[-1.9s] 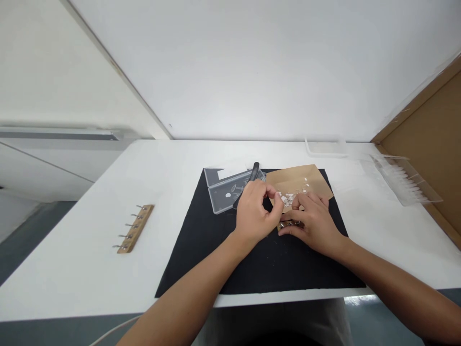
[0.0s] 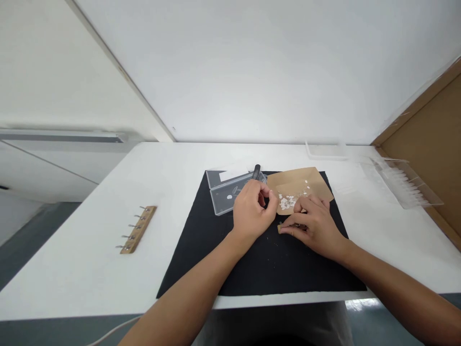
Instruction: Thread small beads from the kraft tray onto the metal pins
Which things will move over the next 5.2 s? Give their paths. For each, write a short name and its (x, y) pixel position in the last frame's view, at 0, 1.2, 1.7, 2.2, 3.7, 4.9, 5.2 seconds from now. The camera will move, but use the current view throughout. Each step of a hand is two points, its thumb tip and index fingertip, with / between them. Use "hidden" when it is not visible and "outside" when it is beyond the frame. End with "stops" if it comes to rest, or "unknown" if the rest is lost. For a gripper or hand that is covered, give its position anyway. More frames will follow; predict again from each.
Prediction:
black curved nail file: (254, 178) (253, 183) (254, 178) (252, 174) (253, 174) (269, 175) (298, 190)
left hand: (269, 193)/(268, 199) (247, 191)/(244, 197) (247, 186)/(246, 189) (248, 182)/(247, 186) (246, 181)/(249, 179) (265, 184)/(266, 182) (295, 202)/(294, 197)
right hand: (282, 227)/(284, 226) (281, 228)/(285, 228) (282, 228)/(285, 228) (282, 228)/(285, 228) (283, 228)/(287, 227) (289, 218)/(289, 215) (295, 208)/(299, 204)

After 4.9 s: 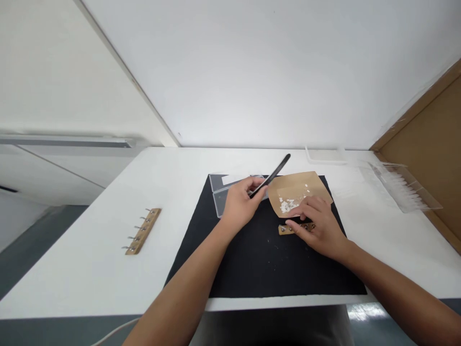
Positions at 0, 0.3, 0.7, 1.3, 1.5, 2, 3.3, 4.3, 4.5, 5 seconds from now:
black curved nail file: (269, 179) (298, 194) (302, 197) (299, 194) (297, 193) (297, 194) (299, 198) (300, 197) stops
clear artificial nail tip: hidden (294, 209) (294, 210) (297, 204) (302, 197) (307, 195) (307, 198) (306, 194) (304, 197) (297, 204)
left hand: (266, 187)/(266, 185) (294, 205)/(294, 200) (297, 208)/(297, 202) (293, 204)/(295, 199) (291, 203)/(293, 199) (291, 202)/(293, 200) (293, 207)/(294, 202) stops
right hand: (289, 221)/(289, 218) (295, 211)/(299, 207) (296, 210)/(298, 211) (301, 204)/(300, 205) (306, 202)/(305, 201) (310, 200)/(307, 198) (309, 198)/(312, 203) (307, 197)/(311, 203) (305, 198)/(310, 204) (301, 200)/(308, 208)

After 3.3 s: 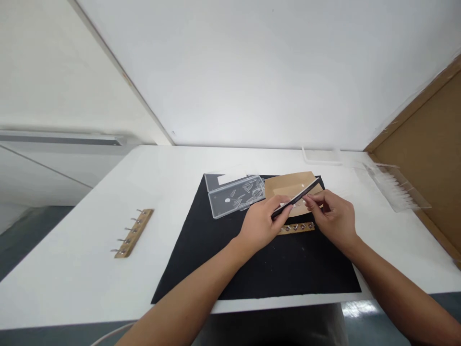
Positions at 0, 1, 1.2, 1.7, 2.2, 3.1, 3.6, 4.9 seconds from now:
clear artificial nail tip: (304, 198) (303, 195) (301, 197) (294, 204) (294, 202) (299, 194) (300, 198) (301, 215)
left hand: (290, 207)/(291, 202) (291, 209)/(294, 200) (291, 209)/(293, 200) (291, 208)/(293, 201) (292, 208)/(294, 200) (291, 207)/(293, 201) (287, 204)/(290, 193) (300, 216)/(303, 212)
right hand: (307, 198)/(309, 203) (304, 197)/(308, 203) (302, 198)/(307, 204) (299, 200)/(305, 208) (300, 198)/(305, 205) (299, 196)/(305, 204) (302, 196)/(308, 201) (302, 219)/(309, 227)

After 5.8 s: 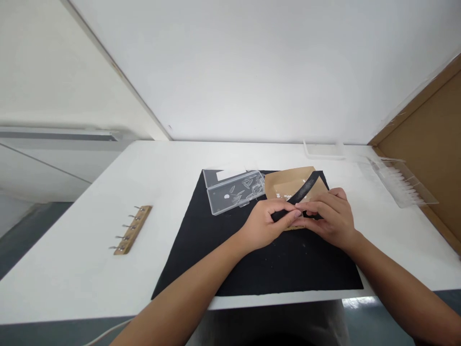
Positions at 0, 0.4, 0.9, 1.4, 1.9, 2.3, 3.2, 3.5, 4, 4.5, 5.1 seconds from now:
black curved nail file: (300, 194) (277, 178) (279, 179) (280, 179) (280, 179) (276, 178) (242, 174) (238, 173) (236, 176) (239, 176) (238, 169)
clear artificial nail tip: (300, 210) (288, 225) (287, 223) stops
left hand: (299, 211)/(301, 216) (280, 193)/(284, 196) (283, 196)/(288, 198) (283, 197)/(288, 198) (283, 197)/(288, 198) (280, 195)/(284, 196) (252, 192)/(248, 193) (248, 192)/(245, 191) (246, 195)/(243, 194) (244, 196)/(244, 199) (244, 191)/(242, 195)
right hand: (292, 217)/(300, 207) (291, 240)/(289, 220) (288, 237)/(287, 218) (287, 235)/(286, 218) (287, 238)/(285, 217) (290, 225)/(291, 224) (289, 224)/(298, 227) (289, 224)/(297, 227) (289, 224)/(296, 227) stops

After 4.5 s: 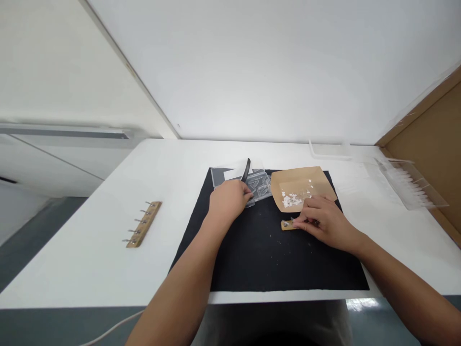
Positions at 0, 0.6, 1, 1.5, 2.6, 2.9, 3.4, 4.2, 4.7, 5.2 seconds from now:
black curved nail file: (245, 174) (244, 168) (280, 172) (289, 176) (299, 179) (301, 182) (300, 182) (299, 181) stops
clear artificial nail tip: hidden hidden (293, 199) (300, 206) (307, 211) (307, 211) (305, 210) (303, 211) stops
left hand: (249, 194)/(249, 197) (249, 189)/(248, 193) (287, 202)/(288, 203) (297, 206)/(298, 210) (304, 215)/(306, 210) (304, 217)/(306, 211) (302, 215)/(305, 212) (301, 213)/(304, 210) stops
right hand: (295, 223)/(299, 224) (295, 223)/(298, 224) (300, 213)/(298, 202) (302, 209)/(300, 206) (311, 211)/(307, 209) (310, 209)/(307, 208) (310, 208)/(305, 207) (307, 211)/(303, 207) stops

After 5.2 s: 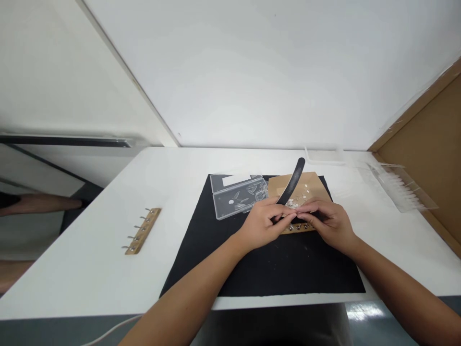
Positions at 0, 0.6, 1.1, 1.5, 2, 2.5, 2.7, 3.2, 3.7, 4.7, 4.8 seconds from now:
black curved nail file: (292, 185) (290, 186) (288, 181) (290, 184) (289, 184) (290, 185) (290, 185) (297, 188) (302, 192) stops
clear artificial nail tip: (297, 213) (296, 212) (297, 209) (298, 215) (298, 214) (304, 203) (307, 200) (308, 195) stops
left hand: (297, 215)/(297, 215) (294, 213)/(295, 215) (294, 213)/(295, 209) (296, 216)/(299, 215) (296, 216)/(297, 218) (287, 206)/(286, 186) (286, 205)/(285, 187) (286, 205)/(289, 198) (291, 206)/(292, 201) stops
right hand: (300, 217)/(296, 212) (299, 217)/(294, 212) (301, 213)/(300, 212) (299, 218)/(300, 215) (298, 218)/(300, 219) (309, 206)/(311, 206) (309, 201)/(308, 201) (312, 196)/(309, 197) stops

